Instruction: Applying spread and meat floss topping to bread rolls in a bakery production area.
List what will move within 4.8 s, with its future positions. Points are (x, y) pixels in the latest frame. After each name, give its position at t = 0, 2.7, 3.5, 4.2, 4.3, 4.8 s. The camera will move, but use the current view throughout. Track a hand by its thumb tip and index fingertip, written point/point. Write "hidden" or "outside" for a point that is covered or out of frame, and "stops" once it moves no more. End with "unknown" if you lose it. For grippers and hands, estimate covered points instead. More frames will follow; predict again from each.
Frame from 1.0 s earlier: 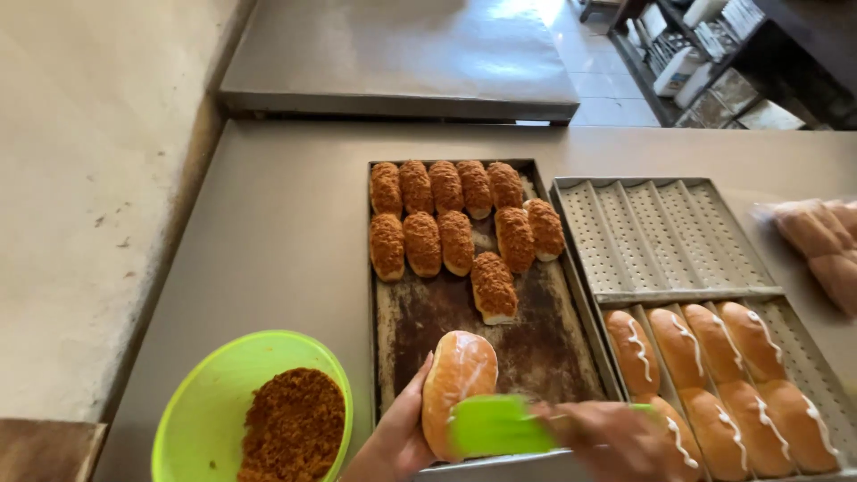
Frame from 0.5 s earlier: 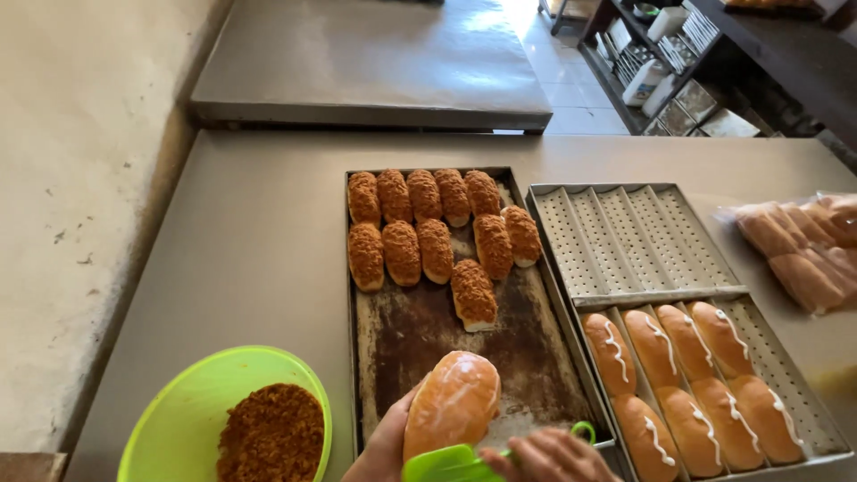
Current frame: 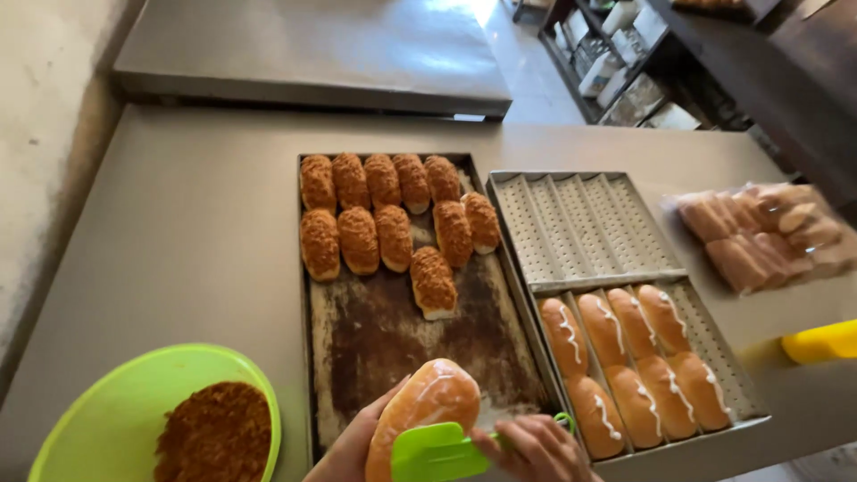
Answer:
bread roll: (420, 418) outside (138, 438) (239, 474) (247, 481) (247, 474)
green plastic spatula: (469, 449) hidden (511, 410) stops
left hand: (419, 389)/(449, 387) outside outside/(123, 426) (177, 450)/(250, 432) (187, 454)/(260, 431) (194, 451)/(261, 424)
right hand: (491, 428)/(510, 420) (367, 479)/(334, 449) outside (236, 478)/(226, 437) (234, 474)/(215, 438) (247, 481)/(228, 456)

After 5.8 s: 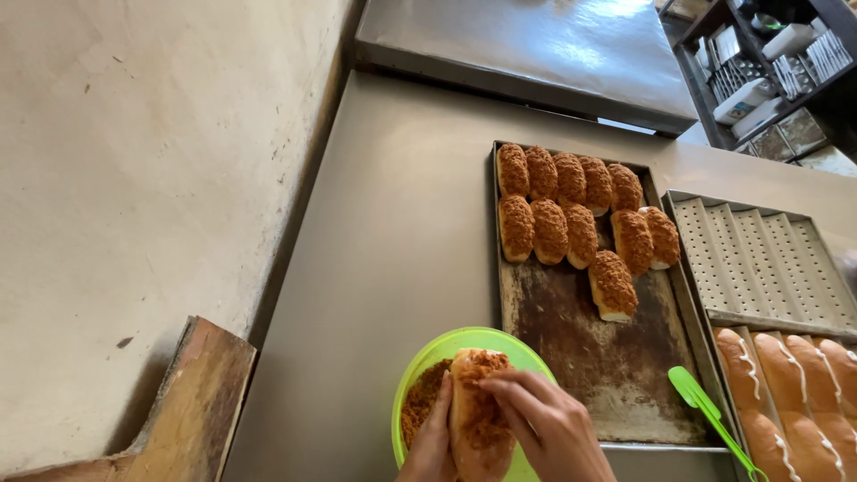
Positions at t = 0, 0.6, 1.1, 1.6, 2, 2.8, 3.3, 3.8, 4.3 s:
bread roll: (481, 415) (488, 423) (487, 423) (477, 405) (482, 409) (484, 406) (478, 397) (489, 410) (489, 413)
left hand: (445, 380)/(490, 373) (453, 385)/(494, 380) (452, 381)/(496, 377) (439, 371)/(484, 372) (443, 372)/(484, 368) (447, 366)/(485, 366) (441, 361)/(480, 364) (453, 370)/(492, 370) (455, 374)/(492, 376)
right hand: (502, 405)/(487, 388) (497, 379)/(492, 373) (493, 376)/(493, 326) (498, 435)/(491, 419) (463, 434)/(509, 380) (475, 406)/(512, 341) (511, 433)/(504, 415) (497, 405)/(518, 370) (476, 410)/(521, 345)

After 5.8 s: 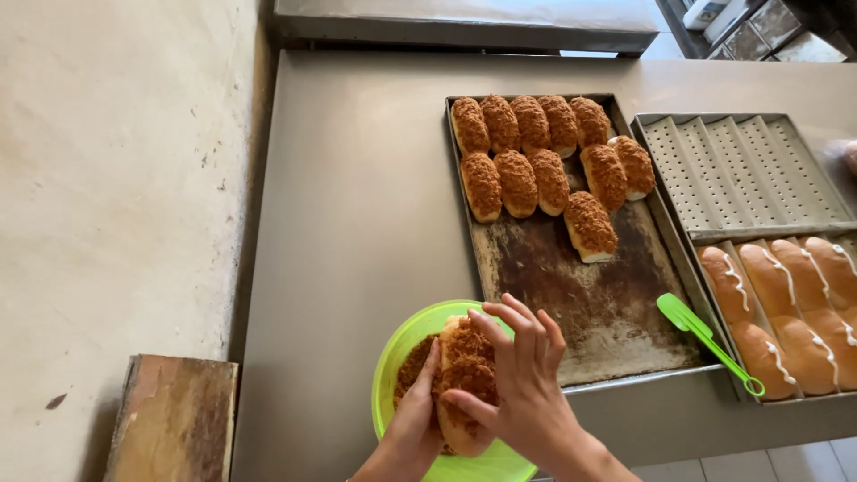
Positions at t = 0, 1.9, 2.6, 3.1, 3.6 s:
right hand: (445, 396)/(468, 315) (524, 399)/(520, 381) (502, 376)/(486, 361) (512, 378)/(489, 356) (502, 396)/(485, 374)

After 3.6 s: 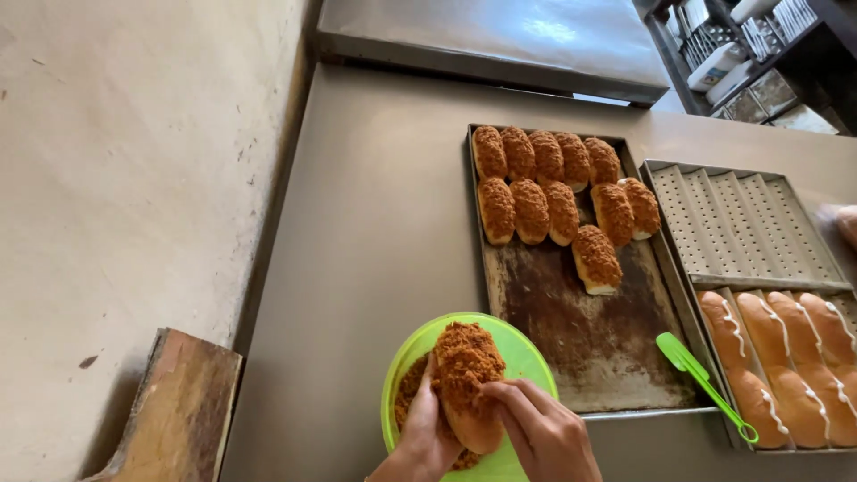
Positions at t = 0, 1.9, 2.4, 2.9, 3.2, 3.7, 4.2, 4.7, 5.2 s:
right hand: (501, 410)/(486, 387) (479, 381)/(477, 378) (502, 398)/(483, 372) (486, 433)/(472, 415) (478, 434)/(472, 422) (458, 407)/(493, 354) (459, 434)/(494, 366) (468, 410)/(510, 355) (506, 388)/(501, 366)

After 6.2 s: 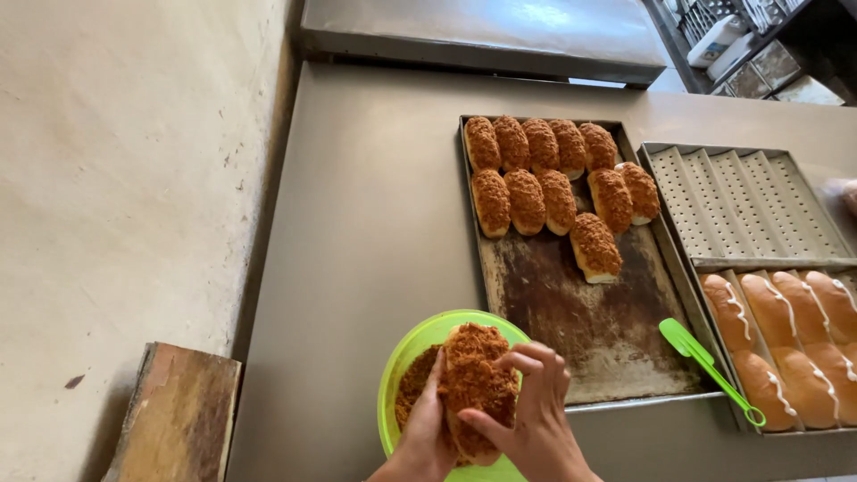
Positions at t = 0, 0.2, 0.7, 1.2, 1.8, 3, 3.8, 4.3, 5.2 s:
bread roll: (478, 392) (478, 395) (473, 402) (471, 403) (476, 408) (476, 396) (472, 394) (482, 362) (485, 360)
left hand: (440, 355)/(482, 352) (441, 357)/(481, 356) (441, 363)/(472, 358) (444, 364)/(473, 356) (446, 365)/(478, 361) (452, 358)/(481, 353) (440, 357)/(478, 350) (430, 352)/(475, 338) (462, 372)/(456, 330)
right hand: (460, 413)/(499, 361) (463, 398)/(505, 346) (485, 365)/(517, 322) (502, 346)/(516, 319) (471, 358)/(499, 295) (489, 400)/(525, 330) (540, 376)/(573, 322) (487, 435)/(561, 384) (495, 427)/(564, 369)

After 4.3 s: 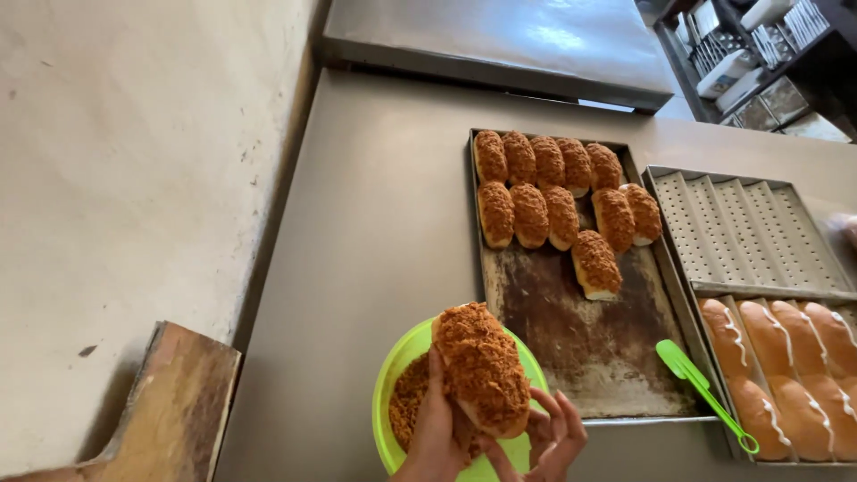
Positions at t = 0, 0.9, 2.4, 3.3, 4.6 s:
bread roll: (481, 370) (484, 367) (471, 377) (473, 398) (565, 391)
left hand: (431, 356)/(475, 346) (462, 377)/(457, 337) (417, 351)/(470, 337) (411, 361)/(467, 344) (513, 369)/(556, 358)
right hand: (482, 443)/(558, 396) (491, 435)/(562, 380) (486, 421)/(485, 399) (475, 453)/(493, 374) (638, 455)/(634, 431)

